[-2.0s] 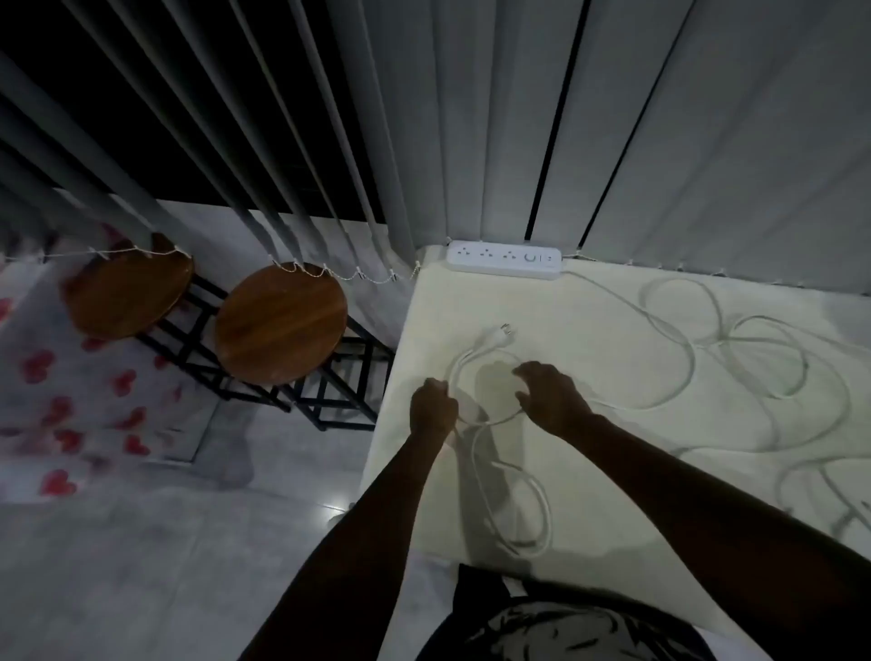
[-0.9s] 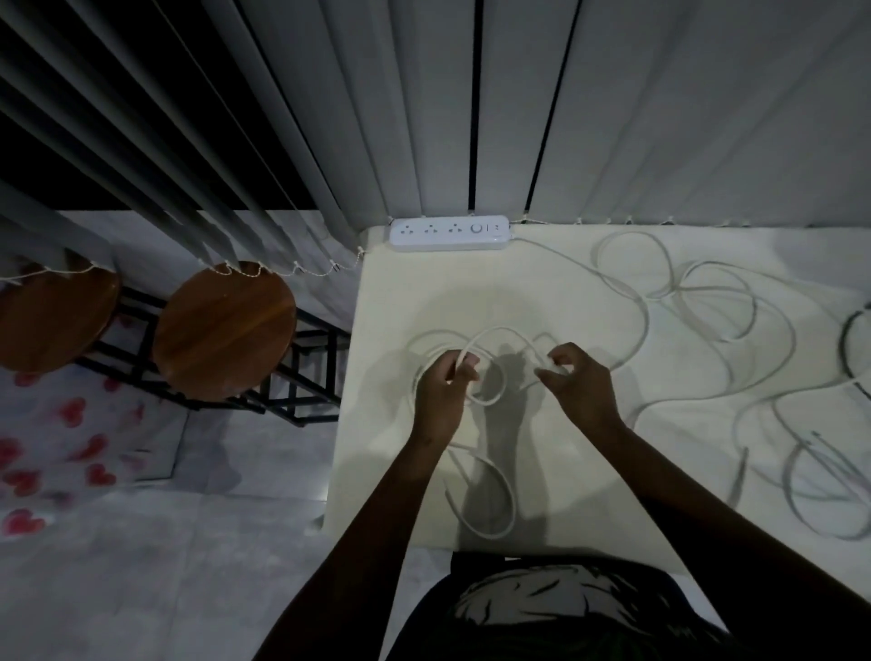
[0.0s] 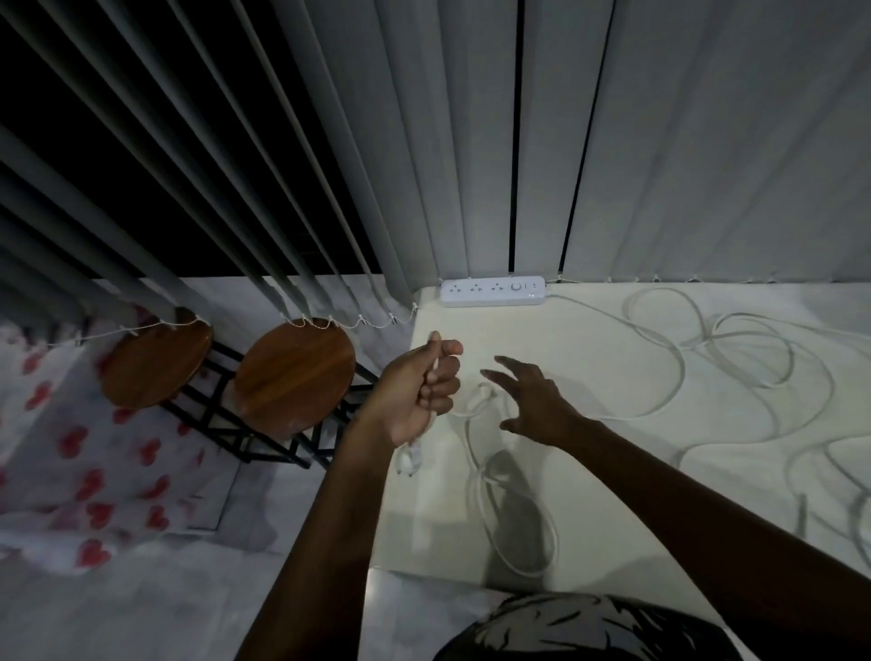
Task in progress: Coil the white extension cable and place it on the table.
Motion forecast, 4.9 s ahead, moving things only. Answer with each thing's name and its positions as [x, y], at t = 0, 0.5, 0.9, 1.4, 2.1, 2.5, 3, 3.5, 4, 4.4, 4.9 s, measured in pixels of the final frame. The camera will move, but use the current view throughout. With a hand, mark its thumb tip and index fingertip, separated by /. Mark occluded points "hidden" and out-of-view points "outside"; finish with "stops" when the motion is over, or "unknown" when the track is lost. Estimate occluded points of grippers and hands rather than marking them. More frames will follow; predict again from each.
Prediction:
white extension cable with power strip: [479, 399] [479, 389] [478, 354] [475, 330] [491, 347] [449, 301] [466, 357] [495, 297] [449, 281] [474, 309] [498, 328]
left hand: [436, 333]/[458, 352] [359, 363]/[388, 358] [446, 357]/[456, 381] [345, 279]/[371, 265] [457, 322]/[464, 350] [335, 242]/[355, 244] [339, 258]/[348, 251] [468, 314]/[478, 338] [320, 229]/[334, 217] [445, 293]/[458, 316] [456, 256]/[506, 279]
right hand: [499, 427]/[489, 370] [498, 386]/[504, 383] [478, 361]/[492, 354] [526, 368]/[529, 370] [520, 374]/[539, 360] [509, 338]/[512, 366] [552, 336]/[558, 332] [545, 256]/[545, 253] [568, 356]/[571, 356] [520, 354]/[521, 351] [554, 281]/[568, 282]

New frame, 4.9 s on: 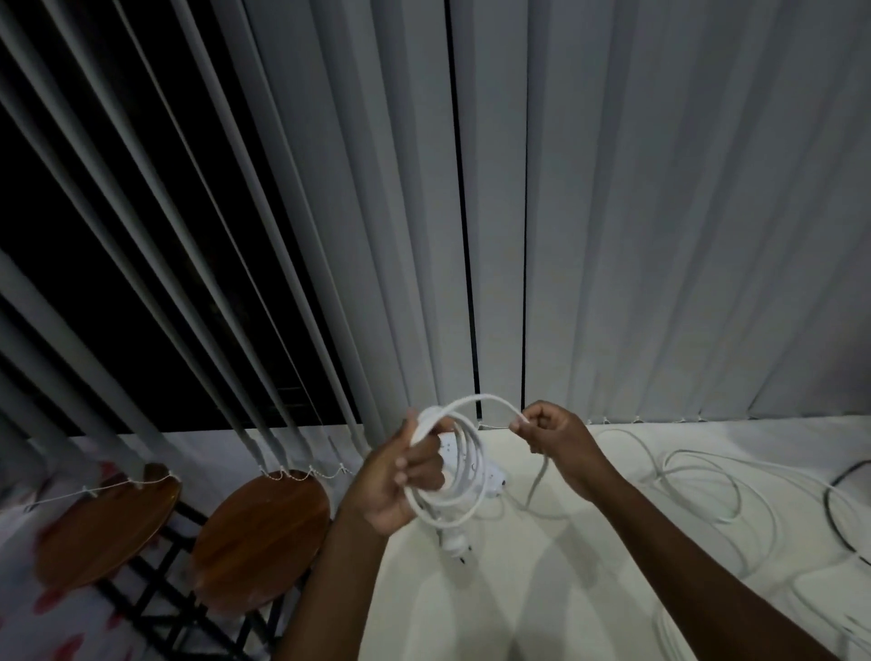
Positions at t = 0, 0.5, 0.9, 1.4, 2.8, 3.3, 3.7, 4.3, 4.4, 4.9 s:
white extension cable with power strip: [465, 470] [455, 433] [476, 465] [505, 455] [522, 619] [529, 628] [535, 627] [541, 640] [540, 638] [534, 641]
left hand: [428, 412]/[466, 428] [410, 360]/[414, 357] [473, 433]/[475, 454] [462, 376]/[484, 395] [443, 535]/[444, 550] [460, 540]/[456, 564] [489, 572]/[492, 572] [479, 569]/[477, 577] [479, 566]/[477, 574] [480, 555]/[479, 559]
right hand: [509, 428]/[520, 428] [513, 465]/[514, 472] [487, 431]/[486, 433] [513, 430]/[523, 432] [513, 585]/[515, 596] [521, 616]/[518, 604] [542, 595]/[532, 576] [530, 543]/[533, 551] [525, 538]/[536, 539] [505, 519]/[493, 544]

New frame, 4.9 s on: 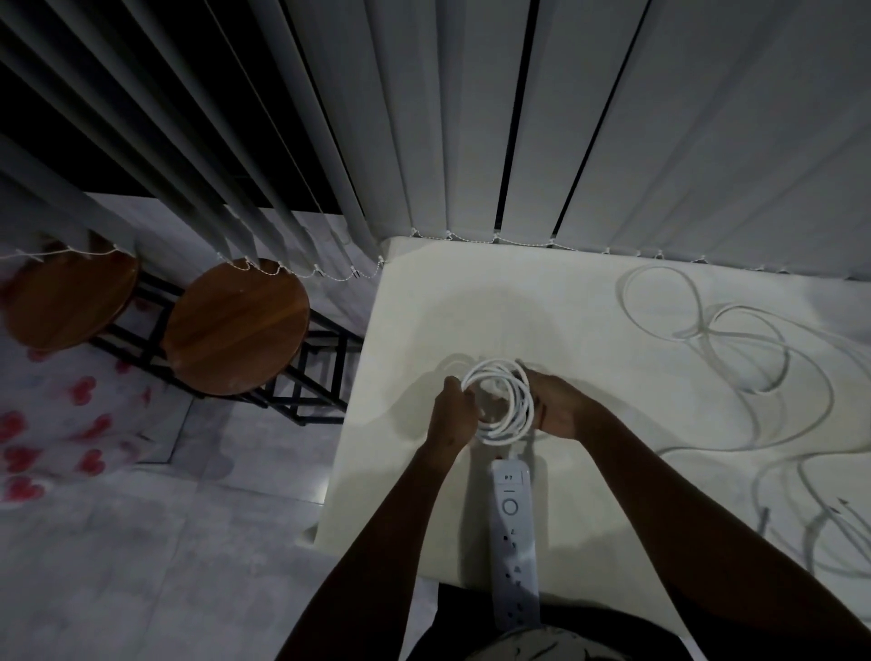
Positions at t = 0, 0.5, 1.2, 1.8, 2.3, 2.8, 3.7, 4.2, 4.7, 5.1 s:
white extension cable with power strip: [509, 476] [507, 477] [514, 480] [519, 468] [521, 447] [522, 437] [515, 373] [490, 276] [491, 255] [496, 256]
left hand: [468, 389]/[466, 391] [479, 386]/[466, 378] [485, 412]/[503, 401] [494, 405]/[502, 402] [503, 395]/[509, 391] [505, 377]/[478, 380] [497, 371]/[507, 324] [463, 301]/[451, 264] [464, 285]/[459, 249] [529, 359]/[538, 333]
right hand: [506, 364]/[485, 382] [501, 399]/[494, 391] [518, 405]/[500, 389] [524, 384]/[526, 368] [530, 332]/[543, 342] [501, 349]/[513, 343] [517, 412]/[538, 369] [515, 285]/[499, 258] [525, 278]/[513, 253] [589, 380]/[595, 350]

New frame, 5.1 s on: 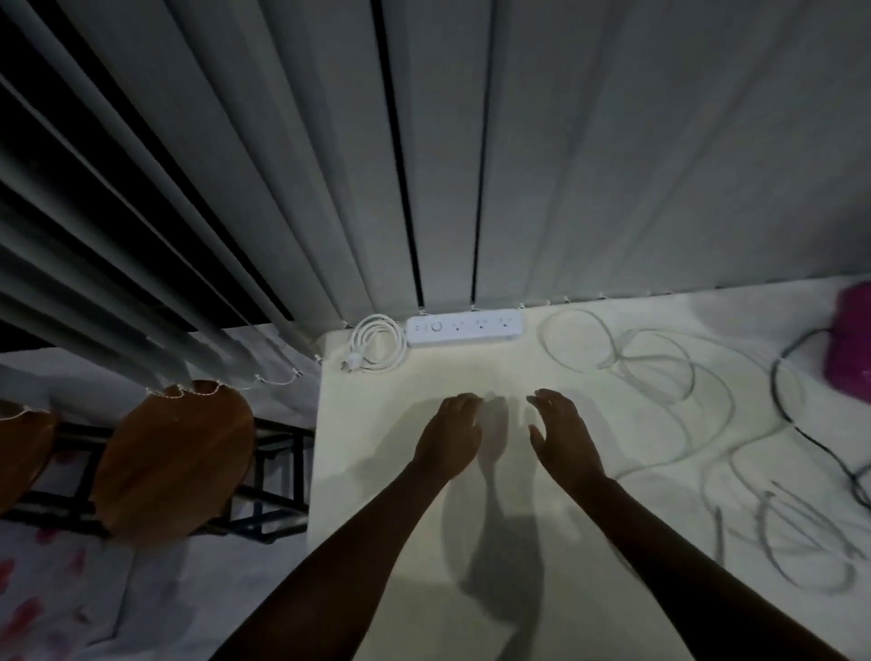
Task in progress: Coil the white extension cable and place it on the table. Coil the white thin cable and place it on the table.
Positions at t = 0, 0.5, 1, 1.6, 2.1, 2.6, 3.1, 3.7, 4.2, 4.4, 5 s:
thin white cable: [680, 402] [680, 402] [682, 437] [661, 430] [677, 422] [678, 420] [704, 464] [683, 428] [654, 379] [645, 377] [686, 386]
left hand: [476, 425]/[479, 398] [654, 470]/[656, 451] [770, 507]/[772, 500] [757, 527]/[738, 519] [702, 451]/[696, 448] [700, 440]/[715, 446] [740, 325]/[807, 346] [726, 394]/[742, 427] [682, 265]/[730, 281] [705, 247]/[705, 239] [808, 294]/[820, 342]
right hand: [535, 432]/[533, 402] [748, 511]/[746, 483] [836, 536]/[835, 523] [798, 499]/[795, 504] [827, 484]/[828, 488] [820, 469]/[810, 464] [689, 442]/[679, 380] [768, 408]/[776, 400] [730, 357]/[730, 354] [704, 400]/[698, 400] [867, 272]/outside

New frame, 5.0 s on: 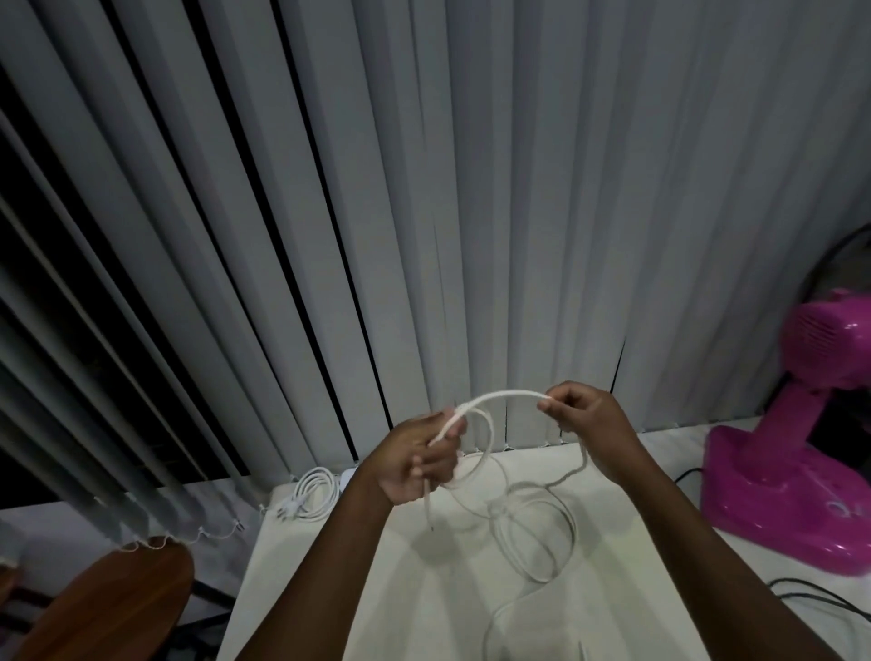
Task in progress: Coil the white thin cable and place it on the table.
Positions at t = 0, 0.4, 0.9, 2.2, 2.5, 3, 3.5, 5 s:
thin white cable: [514, 504] [511, 387] [535, 513] [503, 350] [516, 349] [486, 226] [485, 299] [512, 306]
left hand: [461, 411]/[462, 436] [396, 340]/[411, 334] [488, 423]/[488, 453] [501, 349]/[504, 378] [503, 299]/[514, 332] [424, 143]/[449, 144] [505, 269]/[502, 297] [500, 256]/[513, 281]
right hand: [538, 403]/[544, 409] [555, 426]/[548, 434] [513, 405]/[517, 435] [529, 329]/[533, 361] [559, 291]/[562, 314] [556, 354]/[550, 347] [535, 305]/[522, 327] [587, 242]/[588, 247]

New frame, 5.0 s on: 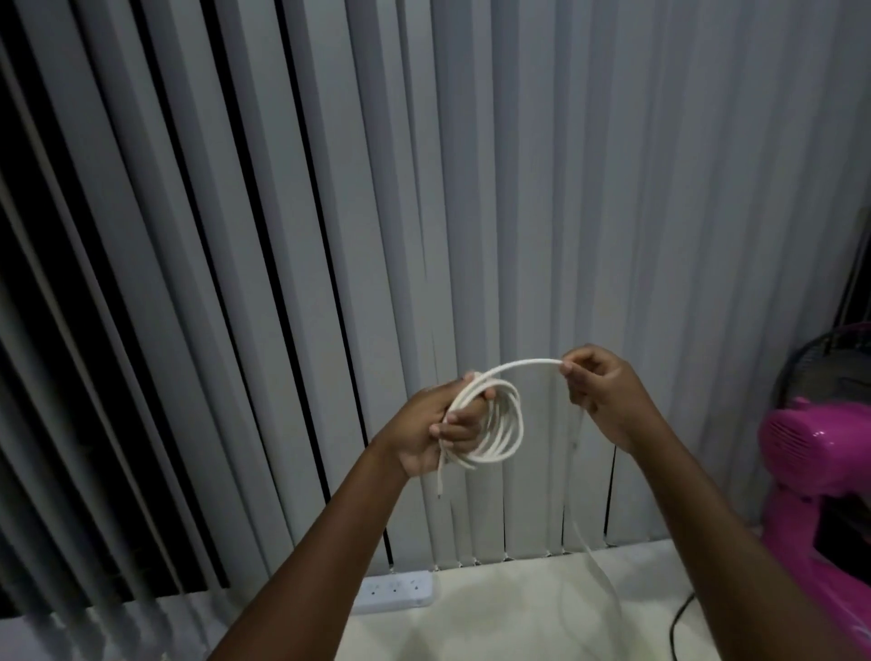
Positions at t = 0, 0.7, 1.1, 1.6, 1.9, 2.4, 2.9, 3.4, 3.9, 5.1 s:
thin white cable: [498, 421] [444, 411] [500, 459] [444, 388] [463, 447] [470, 434] [433, 447] [512, 542] [499, 517] [515, 555]
left hand: [485, 379]/[497, 401] [469, 368]/[468, 383] [485, 418]/[494, 441] [416, 340]/[419, 356] [483, 428]/[486, 439] [442, 387]/[461, 403] [437, 404]/[448, 414] [491, 479]/[509, 521] [483, 472]/[475, 486] [511, 496]/[530, 526]
right hand: [559, 366]/[561, 369] [493, 473]/[495, 483] [547, 395]/[555, 420] [520, 527]/[522, 546] [503, 447]/[510, 462] [562, 455]/[557, 445] [512, 577]/[506, 571] [547, 480]/[552, 494] [536, 533]/[528, 535] [526, 472]/[526, 488]

